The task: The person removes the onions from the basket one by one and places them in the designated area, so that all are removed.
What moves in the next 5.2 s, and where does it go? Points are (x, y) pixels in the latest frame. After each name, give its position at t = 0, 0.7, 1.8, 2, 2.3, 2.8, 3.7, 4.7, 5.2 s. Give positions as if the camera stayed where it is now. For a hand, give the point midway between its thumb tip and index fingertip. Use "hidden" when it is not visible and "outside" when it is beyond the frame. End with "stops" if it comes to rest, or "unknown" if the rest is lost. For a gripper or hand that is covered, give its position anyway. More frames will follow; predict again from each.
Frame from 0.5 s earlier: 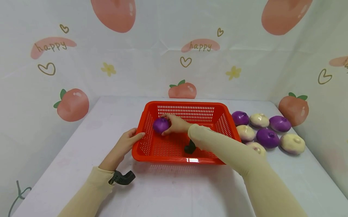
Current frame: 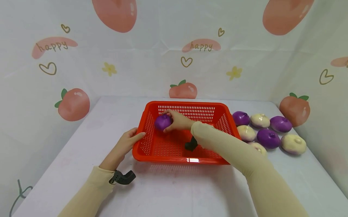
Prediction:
purple onion: (163, 122) (191, 104) (285, 133) (287, 140) (290, 149) (283, 156) (280, 158) stops
right hand: (161, 123) (190, 104) (286, 132) (289, 140) (291, 147) (283, 155) (279, 156) (279, 156) (281, 153)

